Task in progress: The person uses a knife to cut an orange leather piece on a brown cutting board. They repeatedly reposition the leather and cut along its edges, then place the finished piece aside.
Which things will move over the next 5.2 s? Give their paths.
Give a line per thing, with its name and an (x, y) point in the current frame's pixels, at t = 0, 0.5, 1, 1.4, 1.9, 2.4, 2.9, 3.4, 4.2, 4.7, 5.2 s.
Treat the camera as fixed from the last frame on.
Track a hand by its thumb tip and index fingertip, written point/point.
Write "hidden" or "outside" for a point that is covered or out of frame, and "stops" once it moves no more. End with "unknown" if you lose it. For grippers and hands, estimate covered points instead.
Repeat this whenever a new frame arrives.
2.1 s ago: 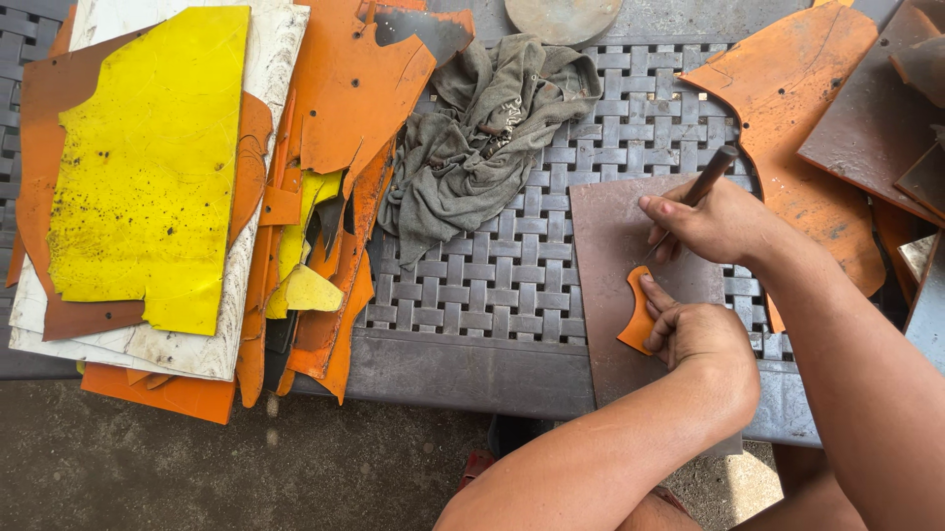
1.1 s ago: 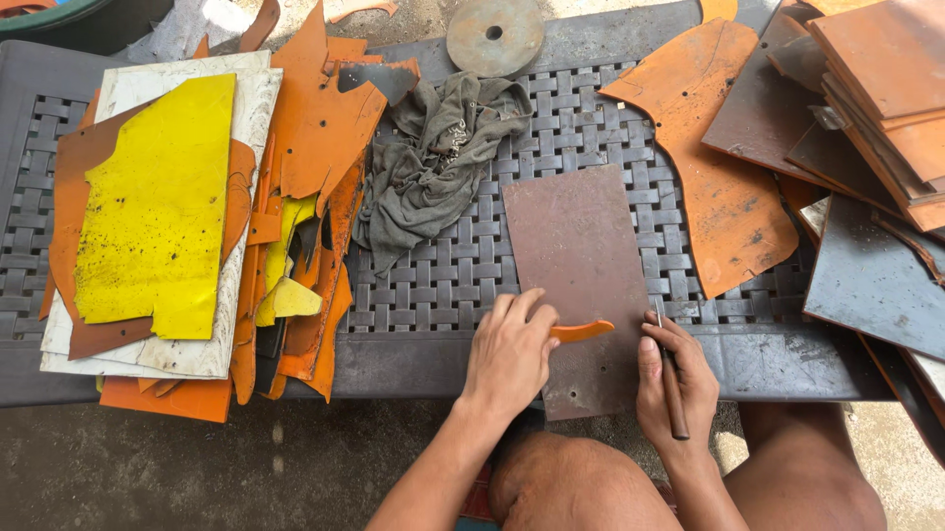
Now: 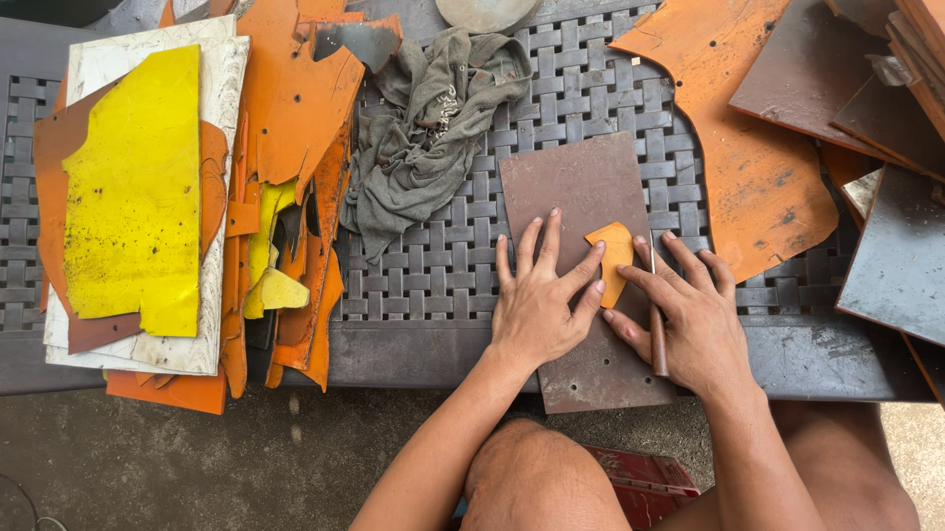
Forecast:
left hand: (601, 288)/(604, 251) (602, 288)/(599, 253) (601, 288)/(598, 253) (592, 285)/(599, 252) (577, 286)/(601, 252) stops

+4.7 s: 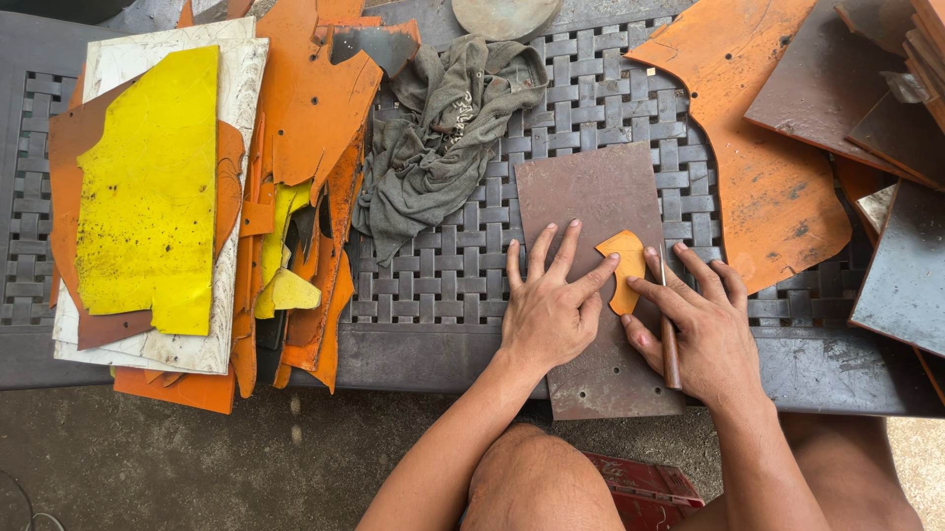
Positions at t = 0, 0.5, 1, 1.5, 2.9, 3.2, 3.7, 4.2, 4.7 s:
small curved orange piece: (628, 264) (627, 264) (629, 257) (625, 247) hidden (601, 243) (613, 241) (619, 258) (621, 293)
wooden-handled awl knife: (669, 327) (667, 327) (668, 327) (713, 165) (640, 403) (632, 391) (621, 394) (819, 261) (620, 220)
left hand: (591, 295)/(618, 264) (591, 295)/(617, 264) (611, 288)/(618, 260) (613, 297)/(610, 286) (647, 268)/(653, 266) (654, 275)/(659, 269) (635, 301)/(645, 285) (666, 302)/(651, 285) (673, 317)/(655, 301)
right hand: (621, 324)/(633, 282) (623, 324)/(634, 282) (630, 319)/(641, 277) (659, 163)/(651, 202) (617, 360)/(620, 338) (607, 354)/(615, 342) (595, 358)/(608, 336) (753, 212)/(712, 231) (581, 247)/(606, 271)

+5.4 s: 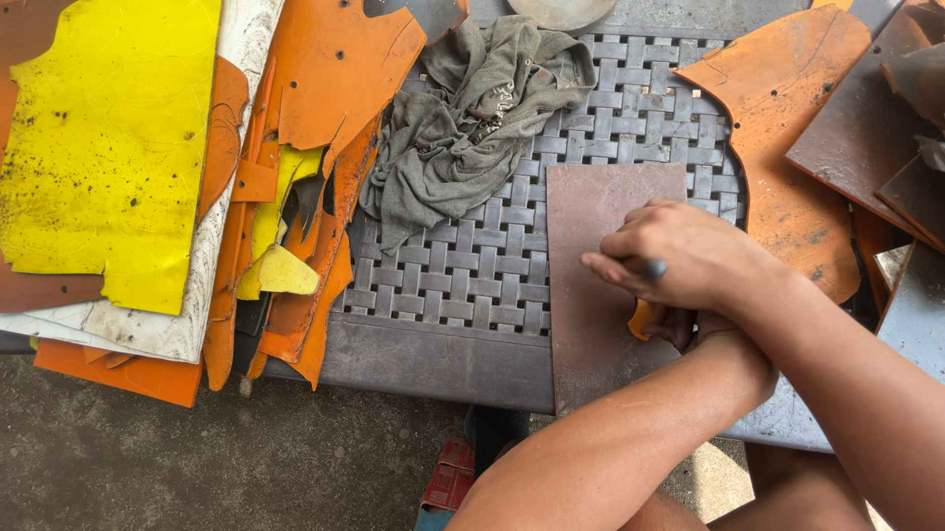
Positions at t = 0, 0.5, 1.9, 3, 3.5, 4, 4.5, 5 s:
small curved orange piece: (641, 317) (650, 301) (576, 363) (578, 349) (606, 348) (605, 341) (586, 347) (582, 344)
wooden-handled awl knife: (648, 268) (689, 197) (681, 441) (688, 404) (674, 403) (663, 391) (660, 403) (686, 399)
left hand: (688, 352)/(674, 332) (665, 341)/(657, 321) (567, 408)/(547, 375) (565, 379)/(564, 330) (618, 401)/(576, 325) (567, 353)/(577, 328) (557, 351)/(571, 321) (579, 381)/(551, 344)
right hand: (596, 264)/(626, 268) (645, 203)/(652, 238) (628, 447)/(669, 427) (633, 404)/(676, 398) (622, 411)/(645, 384) (618, 384)/(638, 381) (610, 402)/(641, 398) (639, 377)/(661, 391)

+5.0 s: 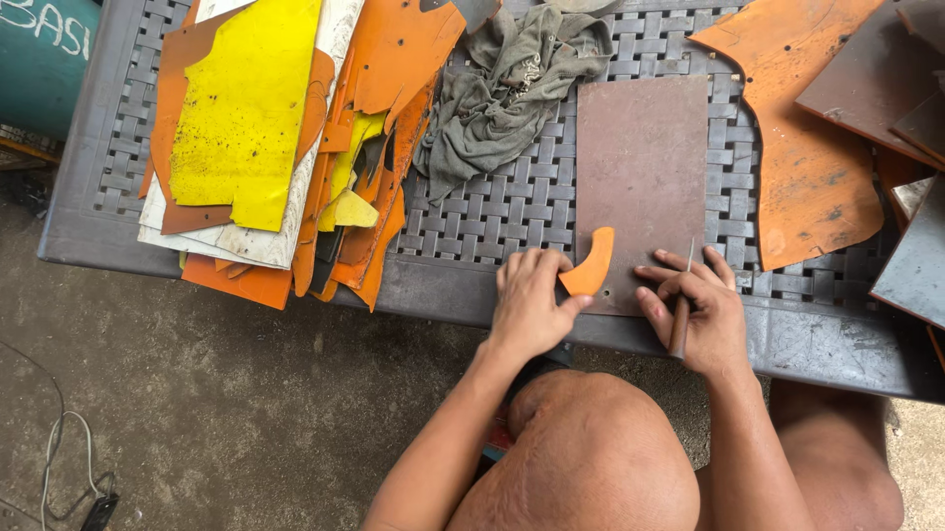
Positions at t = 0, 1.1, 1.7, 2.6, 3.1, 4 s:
small curved orange piece: (592, 265) (601, 265) (602, 263) (601, 265) (603, 265) (611, 256)
wooden-handled awl knife: (682, 310) (657, 309) (657, 302) (657, 303) (656, 303) (692, 279)
left hand: (589, 296)/(566, 266) (593, 291)/(606, 253) (598, 294)/(599, 253) (575, 282)/(595, 249) (601, 297)/(601, 258) (591, 279)/(601, 257)
right hand: (641, 293)/(661, 304) (611, 316)/(646, 304) (611, 316)/(647, 302) (608, 314)/(646, 302) (609, 315)/(645, 304) (647, 273)/(665, 277)

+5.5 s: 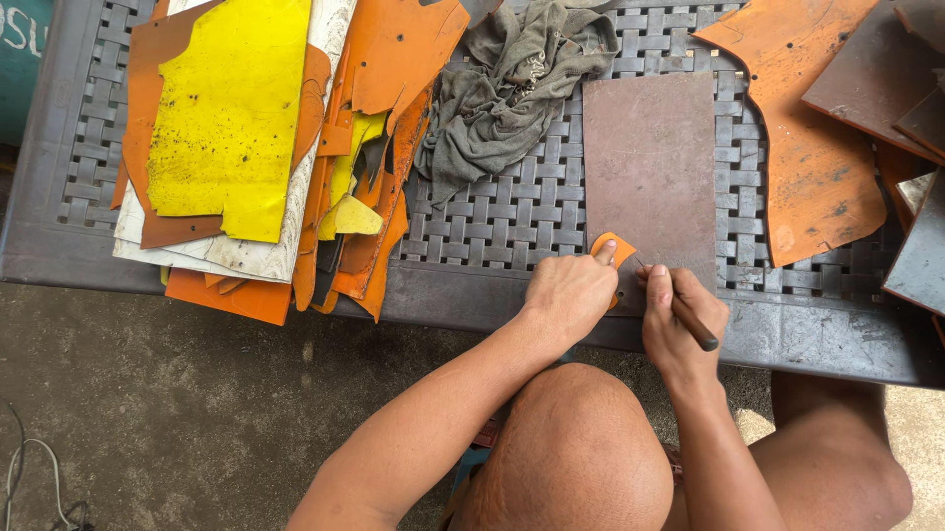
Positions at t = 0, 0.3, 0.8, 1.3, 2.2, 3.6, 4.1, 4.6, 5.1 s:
small curved orange piece: (616, 252) (615, 250) (612, 253) hidden hidden (617, 307) (616, 281) (613, 280) (603, 275)
wooden-handled awl knife: (681, 310) (659, 313) (669, 320) (690, 350) (699, 356) (574, 246) (621, 186) (602, 196) (769, 195)
left hand: (593, 281)/(605, 242) (596, 288)/(602, 252) (596, 289)/(590, 288) (606, 278)/(612, 275) (618, 275)/(621, 274) (642, 306)/(647, 305) (618, 292)/(618, 275) (619, 297)/(626, 283) (618, 314)/(610, 295)
right hand: (657, 268)/(649, 277) (645, 267)/(643, 279) (633, 279)/(629, 292) (649, 313)/(632, 326) (661, 310)/(645, 318) (550, 272)/(581, 278) (580, 204)/(590, 223) (567, 214)/(593, 237) (726, 179)/(715, 213)

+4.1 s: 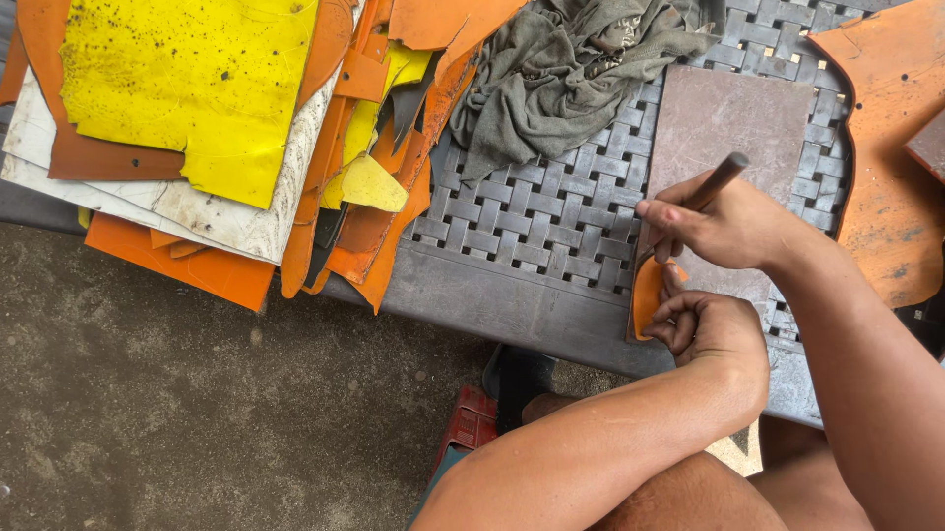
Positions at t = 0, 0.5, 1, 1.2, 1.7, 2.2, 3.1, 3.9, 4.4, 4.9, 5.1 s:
small curved orange piece: (647, 296) (645, 296) (637, 290) (648, 280) (537, 249) (543, 260) (690, 303) (675, 309) (677, 305) stops
wooden-handled awl knife: (697, 199) (664, 203) (873, 247) (856, 368) (792, 368) (779, 377) (774, 369) (696, 362) (720, 375) (733, 380) (729, 374)
left hand: (648, 310)/(650, 290) (649, 317)/(659, 301) (648, 339)/(640, 314) (625, 345)/(618, 318) (556, 277)/(507, 233) (530, 278)/(514, 255) (688, 325)/(661, 266) (627, 302)/(641, 266) (671, 326)/(658, 280) (663, 320)/(667, 274) (665, 342)/(667, 275)
right hand: (642, 212)/(642, 233) (618, 218)/(639, 248) (827, 217)/(794, 250) (815, 320)/(810, 320) (751, 334)/(767, 326) (739, 342)/(762, 330) (732, 340)/(755, 323) (658, 354)/(705, 340) (683, 343)/(715, 351) (696, 351)/(721, 352) (691, 349)/(718, 349)

